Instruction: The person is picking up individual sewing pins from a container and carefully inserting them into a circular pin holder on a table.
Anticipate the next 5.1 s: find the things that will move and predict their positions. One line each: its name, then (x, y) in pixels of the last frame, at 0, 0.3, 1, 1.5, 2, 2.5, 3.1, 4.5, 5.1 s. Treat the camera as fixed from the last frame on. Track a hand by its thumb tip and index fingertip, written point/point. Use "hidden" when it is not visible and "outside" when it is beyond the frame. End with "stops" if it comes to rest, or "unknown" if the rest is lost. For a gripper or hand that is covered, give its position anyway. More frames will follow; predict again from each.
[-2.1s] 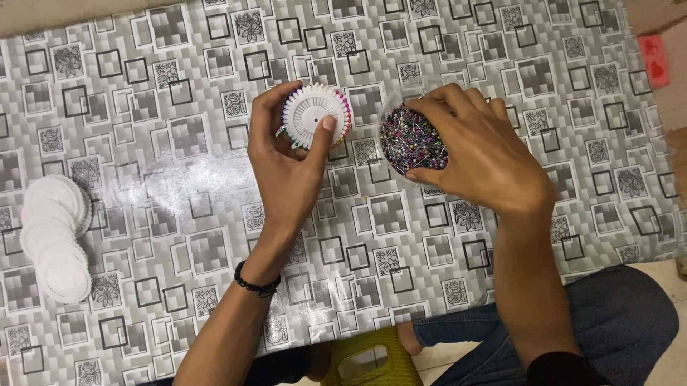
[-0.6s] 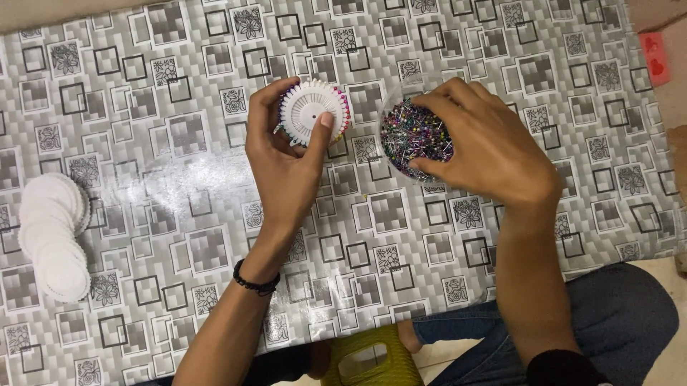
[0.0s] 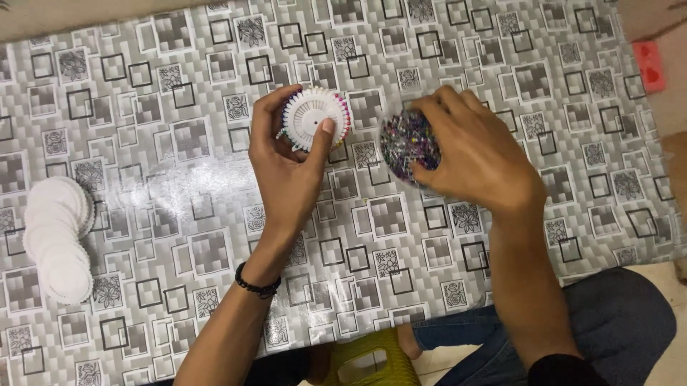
right hand: (409, 174)/(412, 104) (410, 168)/(410, 101) (420, 160)/(417, 105) (427, 153)/(424, 103) (457, 133)/(452, 85) (411, 167)/(399, 123) (464, 120)/(442, 119) (468, 130)/(458, 135) (447, 172)/(458, 158)

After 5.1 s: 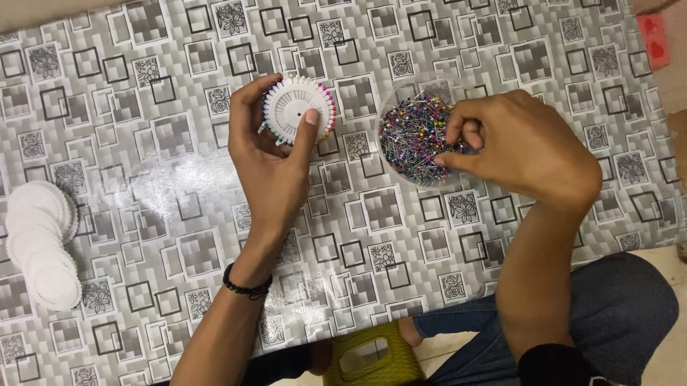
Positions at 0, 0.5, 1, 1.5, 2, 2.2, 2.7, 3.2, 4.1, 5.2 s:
white pin wheel filled with colored pins: (298, 109) (299, 109) (300, 110) (301, 109) (308, 112) (321, 120) (343, 142) (362, 149) (364, 151) (302, 111)
left hand: (312, 111)/(278, 81) (312, 112)/(276, 81) (312, 109)/(278, 80) (313, 111)/(280, 82) (322, 116)/(291, 77) (335, 128)/(310, 86) (360, 143)/(352, 109) (375, 161)/(359, 108) (376, 165)/(359, 106) (311, 113)/(276, 77)
right hand: (442, 162)/(453, 147) (450, 132)/(457, 133) (450, 175)/(446, 165) (445, 159)/(440, 153) (464, 135)/(461, 151) (448, 114)/(457, 132) (386, 117)/(395, 113) (372, 115)/(389, 99) (367, 120)/(374, 112) (378, 123)/(379, 113)

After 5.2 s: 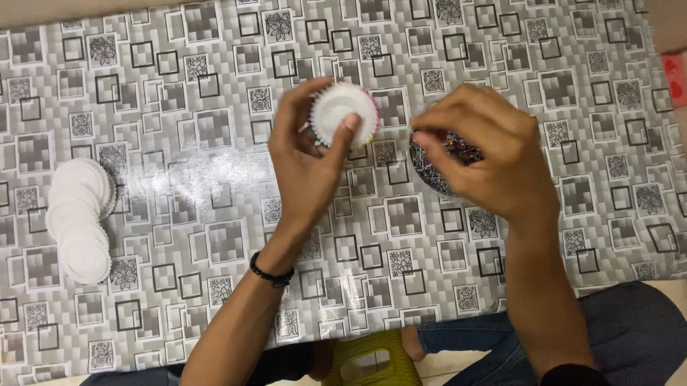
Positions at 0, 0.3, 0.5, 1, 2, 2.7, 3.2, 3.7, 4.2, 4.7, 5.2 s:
white pin wheel filled with colored pins: (345, 116) (326, 110) (330, 110) (341, 115) (376, 136) (382, 140) (383, 142) (383, 142) (382, 138) (350, 105) (292, 95)
left hand: (353, 118)/(324, 82) (324, 105)/(301, 100) (330, 106)/(305, 75) (330, 107)/(321, 74) (368, 138)/(356, 126) (372, 141)/(358, 129) (375, 144)/(362, 130) (375, 143)/(360, 130) (373, 141)/(357, 125) (343, 122)/(333, 113) (284, 93)/(261, 75)
right hand: (415, 132)/(417, 124) (381, 213)/(375, 192) (387, 212)/(377, 195) (390, 190)/(387, 183) (433, 146)/(440, 138) (425, 120)/(430, 119) (419, 130)/(424, 121) (414, 140)/(406, 117) (426, 131)/(418, 123) (442, 104)/(438, 84) (453, 93)/(441, 83)

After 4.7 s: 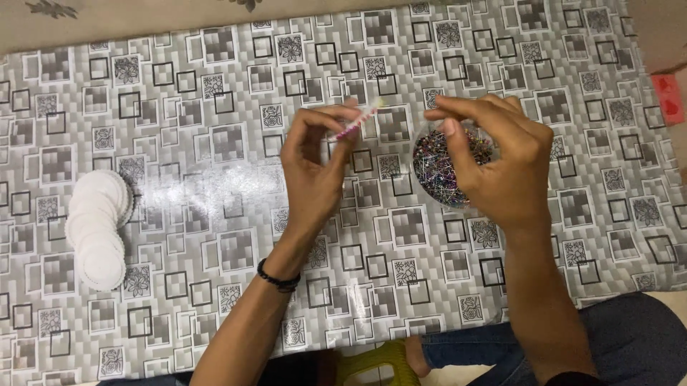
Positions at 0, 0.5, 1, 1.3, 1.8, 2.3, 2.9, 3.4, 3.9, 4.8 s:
white pin wheel filled with colored pins: (359, 119) (304, 109) (289, 108) (274, 102) (246, 55) stops
clear round container of pins: (455, 166) (455, 166) (455, 166) (455, 166) (455, 166) (455, 166) (455, 166) (455, 166) (455, 166) (417, 145)
empty white pin wheel: (102, 266) (102, 266) (102, 266) (102, 266) (102, 266) (102, 266) (102, 266) (102, 269) (349, 110) (344, 88)
left hand: (352, 135)/(343, 126) (297, 108)/(276, 91) (280, 112)/(285, 83) (267, 106)/(266, 75) (229, 61)/(227, 28) (180, 144)/(164, 96) (124, 282)/(71, 248) (121, 280)/(80, 269) (347, 113)/(339, 104) (343, 89)/(338, 81)
right hand: (445, 119)/(441, 100) (454, 108)/(443, 99) (551, 79)/(543, 66) (552, 79)/(538, 76) (547, 81)/(534, 77) (547, 81)/(533, 77) (546, 81)/(535, 76) (541, 84)/(533, 80) (532, 72)/(527, 68) (450, 112)/(445, 89)

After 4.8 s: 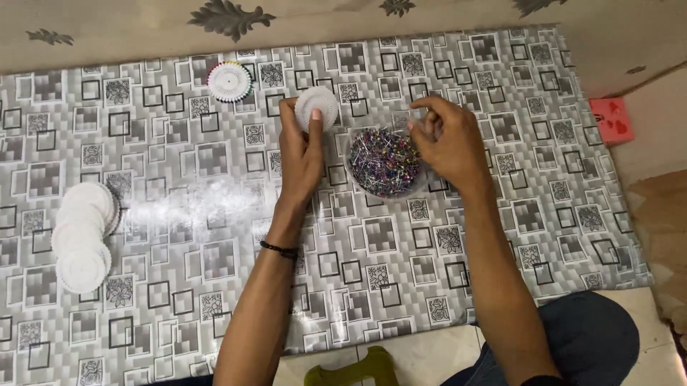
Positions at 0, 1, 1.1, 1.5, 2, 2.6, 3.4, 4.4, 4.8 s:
empty white pin wheel: (317, 109) (344, 116) (344, 117) (343, 117) (343, 115) (367, 130) (310, 101) (317, 103) (326, 106)
left hand: (317, 111)/(313, 103) (343, 119)/(332, 92) (343, 120)/(332, 94) (344, 121)/(333, 95) (343, 121)/(332, 94) (365, 142)/(360, 116) (307, 111)/(298, 100) (315, 109)/(308, 97) (325, 111)/(317, 97)
right hand: (415, 130)/(409, 111) (366, 165)/(363, 158) (366, 170)/(364, 162) (369, 171)/(367, 165) (396, 142)/(392, 138) (398, 131)/(404, 110) (371, 158)/(362, 141) (399, 159)/(394, 146) (403, 151)/(393, 150)

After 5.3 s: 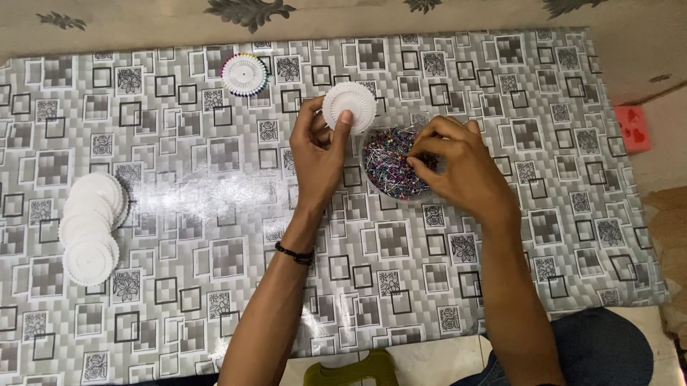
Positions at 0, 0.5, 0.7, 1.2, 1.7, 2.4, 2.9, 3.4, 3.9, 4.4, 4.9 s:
empty white pin wheel: (349, 107) (357, 110) (357, 111) (358, 112) (358, 112) (358, 112) (361, 114) (368, 119) (400, 148) stops
left hand: (348, 111)/(339, 95) (355, 114)/(346, 99) (356, 115)/(348, 100) (356, 116)/(348, 100) (358, 116)/(349, 101) (358, 116)/(349, 101) (359, 118)/(351, 103) (369, 126)/(357, 97) (400, 155)/(404, 136) (402, 157)/(398, 141) (400, 157)/(395, 140)
right hand: (414, 164)/(413, 159) (435, 138)/(436, 137) (432, 157)/(437, 155) (426, 163)/(430, 159) (419, 161)/(419, 160) (422, 161)/(420, 157) (412, 176)/(403, 157) (416, 155)/(414, 149) (428, 136)/(435, 132) (431, 127)/(442, 126) (428, 131)/(436, 128)

